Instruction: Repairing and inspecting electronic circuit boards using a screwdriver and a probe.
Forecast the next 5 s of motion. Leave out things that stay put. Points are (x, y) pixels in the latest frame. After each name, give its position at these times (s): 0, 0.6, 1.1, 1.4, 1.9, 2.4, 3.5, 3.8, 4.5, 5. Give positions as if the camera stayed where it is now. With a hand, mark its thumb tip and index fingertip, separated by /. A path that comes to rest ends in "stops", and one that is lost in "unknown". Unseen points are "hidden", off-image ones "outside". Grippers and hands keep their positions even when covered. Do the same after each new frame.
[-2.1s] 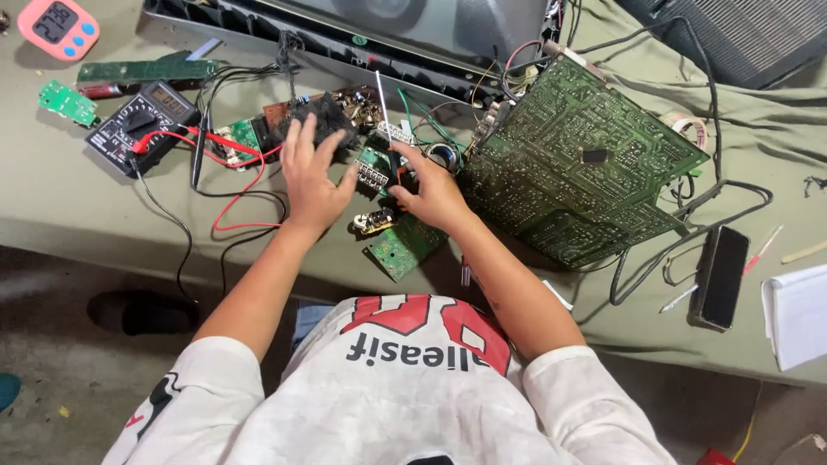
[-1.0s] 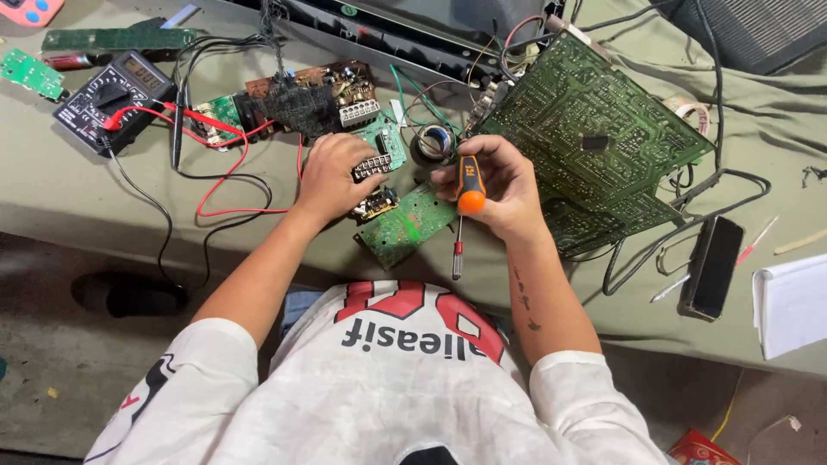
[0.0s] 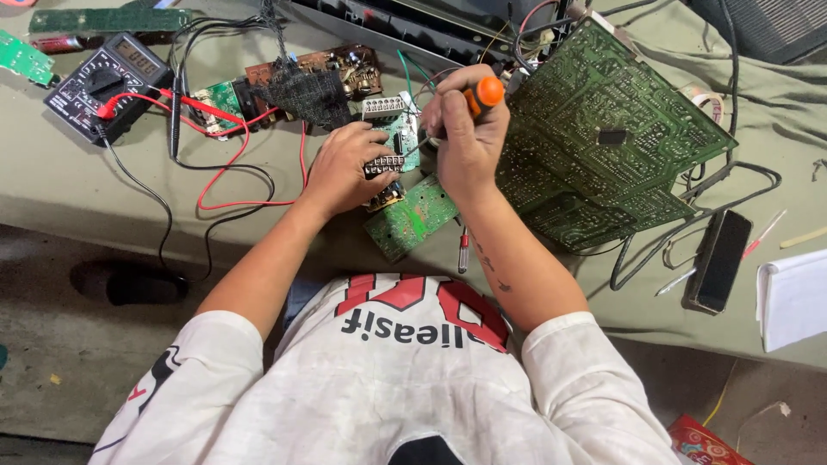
orange and black screwdriver: (463, 111) (440, 105) (436, 104) (435, 105) (438, 102) (432, 111) (422, 113) (423, 104) (447, 112) (443, 119)
right hand: (449, 95)/(444, 95) (418, 96)/(410, 99) (412, 97)/(406, 101) (410, 97)/(407, 102) (413, 94)/(407, 100) (404, 102)/(405, 112) (409, 118)/(432, 70) (418, 99)/(428, 71) (434, 103)/(420, 94) (428, 113)/(413, 116)

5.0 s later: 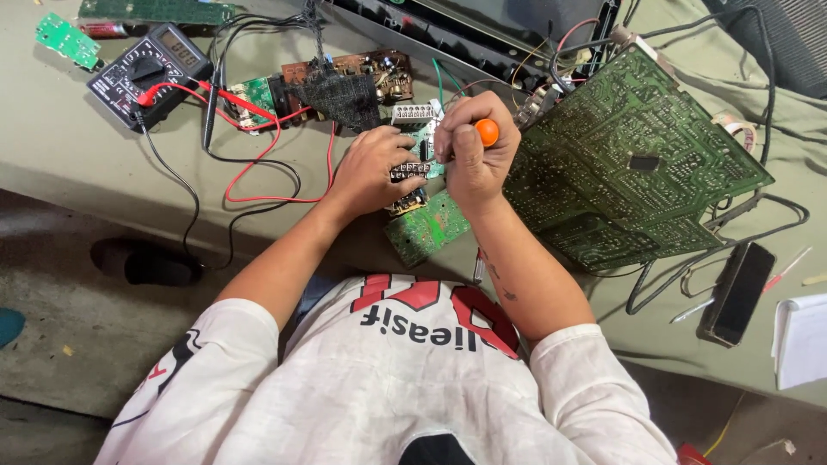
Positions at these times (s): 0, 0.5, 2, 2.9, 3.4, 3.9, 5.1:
orange and black screwdriver: (481, 134) (475, 141) (450, 145) (451, 130) (448, 130) (456, 128) (487, 128)
right hand: (467, 127)/(450, 128) (459, 139)/(444, 140) (446, 140)/(418, 141) (471, 124)/(444, 94) (475, 119)/(437, 111) (483, 118)/(460, 102) (538, 110)/(503, 92)

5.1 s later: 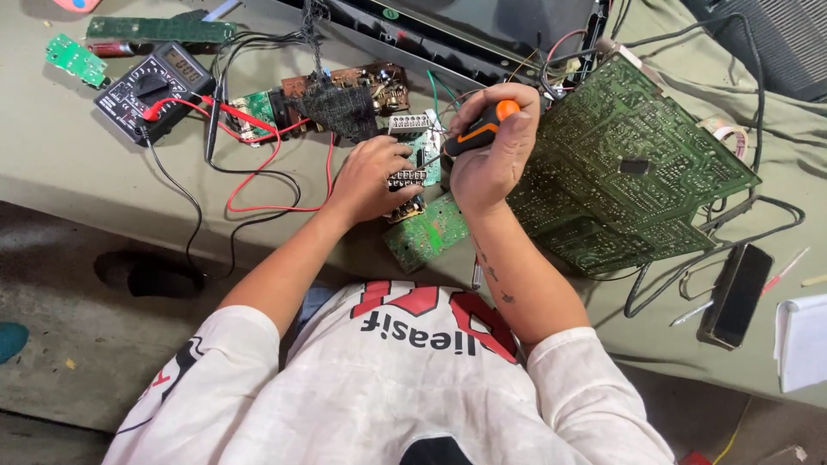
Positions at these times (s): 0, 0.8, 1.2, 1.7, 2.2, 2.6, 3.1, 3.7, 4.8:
orange and black screwdriver: (476, 134) (460, 137) (457, 137) (434, 140) (439, 143) (432, 145) (432, 137) (431, 139) (439, 130)
right hand: (522, 117)/(490, 100) (495, 120)/(466, 108) (489, 118)/(465, 108) (442, 122)/(427, 124) (451, 128)/(428, 136) (435, 136)/(420, 131) (454, 110)/(419, 124) (424, 140)/(412, 122) (436, 106)/(409, 113)

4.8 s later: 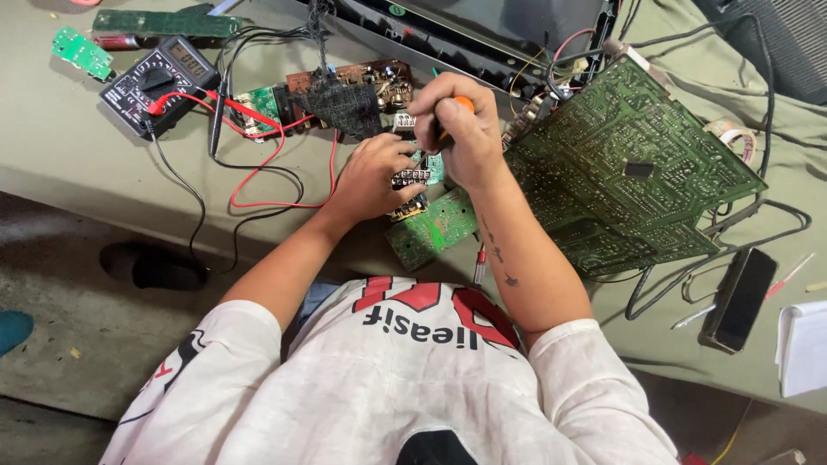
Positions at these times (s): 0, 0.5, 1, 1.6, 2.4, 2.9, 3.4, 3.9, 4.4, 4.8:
orange and black screwdriver: (443, 129) (470, 143) (473, 147) (473, 146) (465, 149) (451, 136) (462, 131) (469, 129) (456, 121) (476, 120)
right hand: (441, 106)/(413, 112) (492, 120)/(459, 128) (489, 123)/(459, 135) (490, 126)/(460, 136) (480, 129)/(448, 139) (457, 121)/(440, 105) (482, 112)/(465, 84) (450, 107)/(452, 123) (460, 111)/(447, 99) (458, 101)/(452, 112)

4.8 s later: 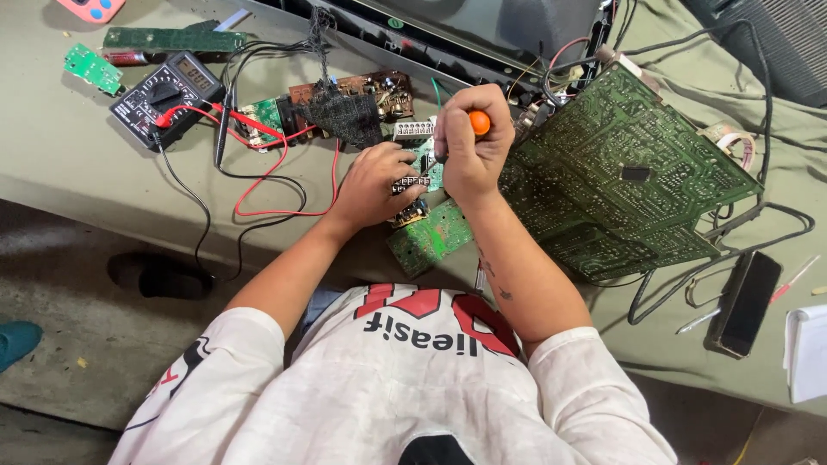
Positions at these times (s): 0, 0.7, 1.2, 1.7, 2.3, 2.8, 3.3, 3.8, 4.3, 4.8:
orange and black screwdriver: (473, 125) (458, 117) (460, 134) (469, 137) (446, 135) (447, 134) (435, 138) (433, 115) (422, 122) (426, 99)
small green circuit board with terminal blocks: (421, 156) (424, 157) (423, 157) (422, 155) (417, 157) (418, 158) (417, 163) (412, 167) (411, 169) (418, 164)
right hand: (455, 108)/(449, 119) (447, 85)/(437, 92) (482, 112)/(457, 106) (498, 114)/(471, 107) (468, 118)/(442, 112) (470, 120)/(442, 113) (455, 118)/(428, 117) (405, 99)/(402, 110) (432, 104)/(405, 82) (397, 89)/(401, 107)

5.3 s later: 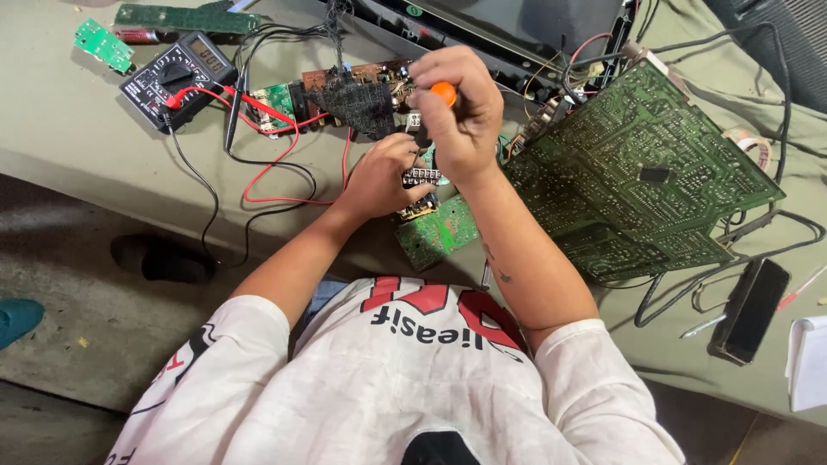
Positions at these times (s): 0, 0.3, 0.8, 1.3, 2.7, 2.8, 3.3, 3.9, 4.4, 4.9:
orange and black screwdriver: (439, 98) (442, 102) (449, 112) (444, 109) (430, 136) (425, 138) (485, 128) (481, 126) (488, 125) (475, 128)
small green circuit board with terminal blocks: (426, 158) (429, 159) (431, 157) (429, 161) (409, 174) (408, 174) (433, 148) stops
left hand: (432, 190)/(420, 171) (433, 190)/(419, 171) (434, 189)/(422, 172) (433, 190)/(423, 172) (425, 186)/(426, 155) (422, 184)/(424, 152) (432, 189)/(423, 172) (433, 189)/(423, 171) stops
right hand: (424, 92)/(420, 90) (424, 78)/(423, 97) (475, 81)/(436, 72) (419, 95)/(413, 111) (405, 113)/(414, 141) (394, 124)/(411, 142) (510, 80)/(497, 104) (473, 95)/(470, 113) (470, 105)/(465, 119) (456, 107)/(452, 122)

